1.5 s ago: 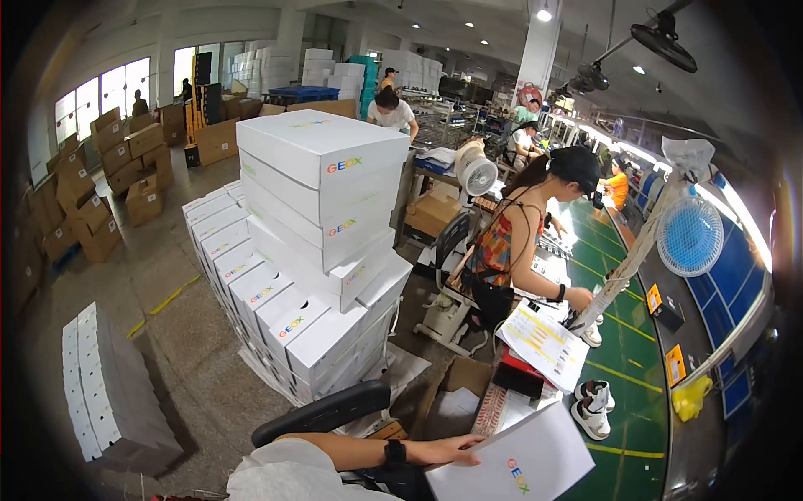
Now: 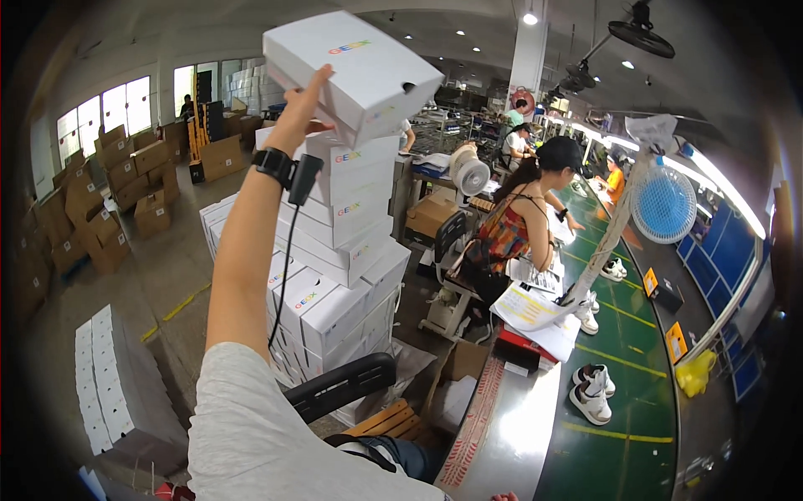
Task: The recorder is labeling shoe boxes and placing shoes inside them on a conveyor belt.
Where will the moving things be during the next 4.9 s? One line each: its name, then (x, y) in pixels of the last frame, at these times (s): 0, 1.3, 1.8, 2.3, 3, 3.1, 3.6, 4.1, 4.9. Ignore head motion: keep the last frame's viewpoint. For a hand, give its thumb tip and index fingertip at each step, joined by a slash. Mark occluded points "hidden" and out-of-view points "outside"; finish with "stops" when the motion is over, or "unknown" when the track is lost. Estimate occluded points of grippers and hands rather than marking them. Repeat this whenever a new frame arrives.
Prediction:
left hand: (327, 68)/(308, 89) (533, 344)/(528, 360) (575, 382)/(543, 405) (500, 472)/(475, 476) outside outside outside (536, 495)/outside outside
right hand: (502, 500)/(506, 494) outside outside outside unknown

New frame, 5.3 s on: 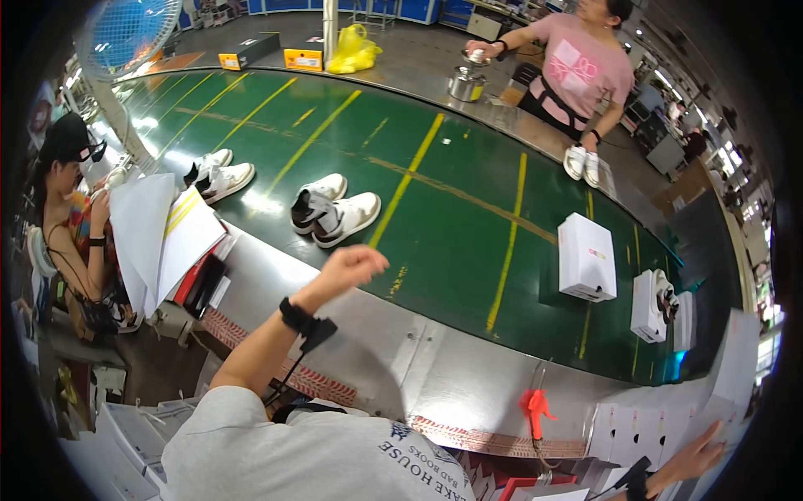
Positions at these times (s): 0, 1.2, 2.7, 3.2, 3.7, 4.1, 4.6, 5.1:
white GEOX shoe box: (730, 376) (403, 274) (442, 273) (448, 273) (447, 279) (448, 277) (453, 283) (480, 215)
pair of white sneakers: (334, 210) (334, 210) (334, 210) (334, 210) (334, 210) (334, 210) (364, 218) (395, 175)
barcode label sticker: (322, 209) (420, 270) (438, 290) (447, 291) (441, 295) (439, 290) (454, 303) (467, 257)
left hand: (377, 265)/(382, 267) (398, 243)/(393, 241) (403, 276)/(407, 270) (405, 279)/(409, 270) (458, 356)/(485, 323) (384, 313)/(405, 274) (340, 250)/(345, 235) (381, 218)/(380, 196)
right hand: (715, 423)/(724, 436) (424, 298)/(446, 259) (471, 303)/(485, 307) (474, 306)/(487, 301) (515, 290)/(495, 272) (470, 289)/(496, 267) (478, 302)/(486, 273) (471, 288)/(483, 264)

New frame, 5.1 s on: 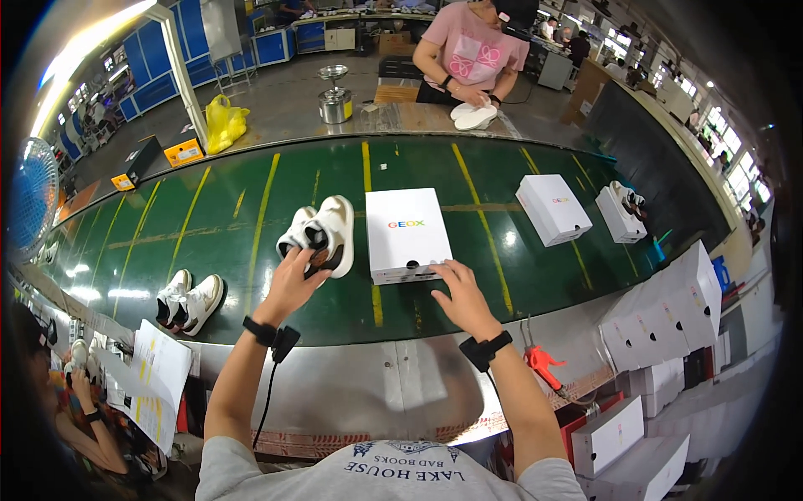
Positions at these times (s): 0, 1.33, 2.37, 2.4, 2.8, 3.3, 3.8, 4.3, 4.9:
white GEOX shoe box: (408, 233) (447, 231) stops
white GEOX shoe box: (691, 294) (695, 299) (383, 322) (384, 321) (386, 315) (399, 312) stops
pair of white sneakers: (317, 237) (450, 208) stops
barcode label sticker: (414, 276) (448, 259) stops
barcode label sticker: (174, 299) hidden (210, 282) (213, 278) (384, 288) (408, 299) (407, 313) stops
left hand: (327, 274)/(316, 255) (398, 311)/(403, 286) (216, 281)/(206, 281) (215, 279)/(205, 275) (354, 287)/(346, 265) (374, 295)/(371, 281) (367, 316)/(369, 309) stops
right hand: (436, 294)/(434, 268) (679, 307)/(697, 310) (427, 315)/(423, 290) (427, 315)/(423, 292) (431, 304)/(425, 287) (430, 309)/(440, 304) (439, 317)/(451, 309) stops

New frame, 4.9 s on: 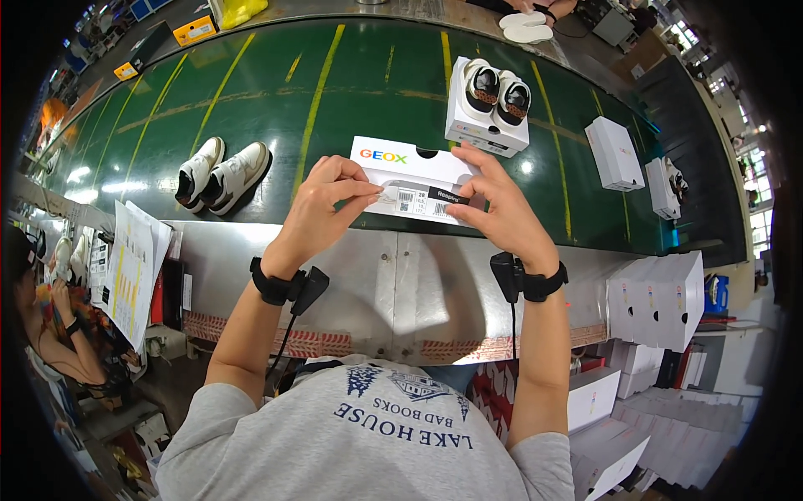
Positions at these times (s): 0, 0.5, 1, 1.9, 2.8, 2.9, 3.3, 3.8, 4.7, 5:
white GEOX shoe box: (409, 179) (414, 172) (399, 170) (371, 114) (433, 98) stops
pair of white sneakers: (222, 177) (222, 177) (222, 177) (234, 174) (360, 93) (441, 75) stops
barcode label sticker: (420, 199) (424, 186) (423, 179) (347, 145) (361, 153) (361, 153) (361, 153) (361, 153) hidden hidden
left hand: (368, 199)/(376, 189) (370, 182)/(382, 159) (390, 206)/(414, 170) (245, 211)/(233, 200) (353, 128)/(343, 95) (343, 130)/(326, 86) (358, 125)/(350, 109) (402, 219)/(403, 205) (384, 214)/(385, 212) (374, 209)/(374, 209)
right hand: (452, 211)/(469, 209) (469, 171)/(472, 152) (446, 145)/(457, 124) (394, 179)/(395, 129) (376, 252)/(388, 225) (378, 253)/(392, 226) (377, 255)/(390, 229) (379, 256)/(394, 229) (379, 238)/(379, 232) (377, 240)/(373, 243)

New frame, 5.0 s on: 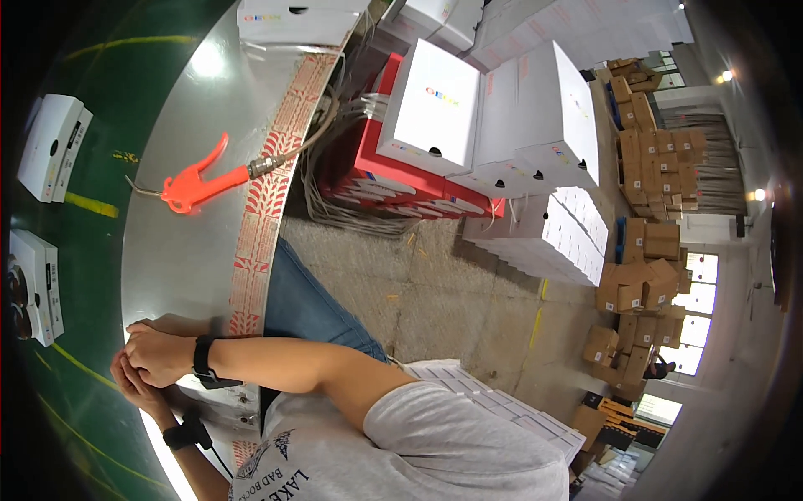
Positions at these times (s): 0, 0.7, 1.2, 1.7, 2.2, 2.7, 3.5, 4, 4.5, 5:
left hand: (120, 361)/(124, 352) (120, 354)/(118, 349) (109, 346)/(102, 341) (93, 348)/(91, 348) (91, 351)/(91, 350) (100, 340)/(99, 341) (147, 343)/(129, 331) (154, 356)/(136, 343) (168, 354)/(134, 340) (175, 356)/(133, 342)
right hand: (143, 373)/(148, 374) (227, 375)/(235, 370) (499, 259)/(507, 250) (530, 256)/(536, 243) (530, 261)/(534, 251) (365, 339)/(361, 331) (307, 282)/(317, 294) (129, 336)/(134, 340) (143, 280)/(144, 286) (149, 293)/(153, 293)

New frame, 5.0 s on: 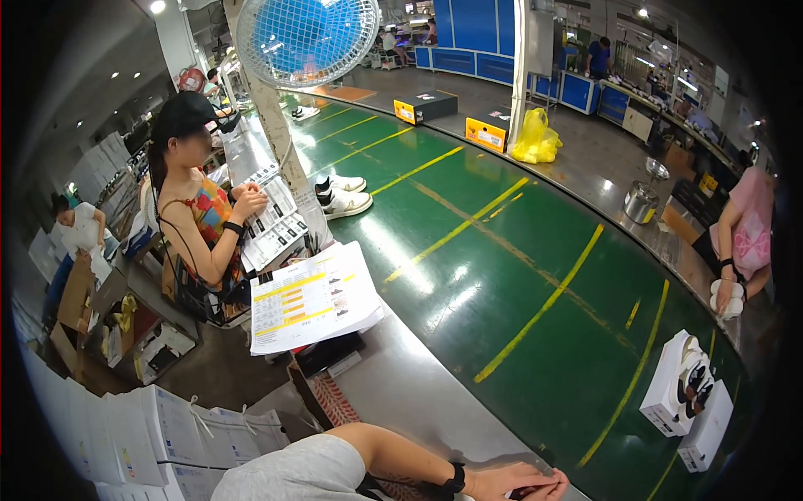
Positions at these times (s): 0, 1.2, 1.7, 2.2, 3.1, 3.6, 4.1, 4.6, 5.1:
white GEOX shoe box: hidden hidden hidden hidden hidden hidden hidden outside (574, 478)
left hand: outside/(556, 481) outside/(551, 481) outside/(551, 481) (524, 498)/(552, 479) (505, 485)/(536, 468) (502, 481)/(527, 471) (504, 478)/(516, 472) (527, 489)/(532, 484) (489, 274)/(492, 270)
right hand: (554, 476)/(549, 472) (550, 448)/(547, 442) (547, 433)/(544, 427) (537, 422)/(534, 416) outside unknown

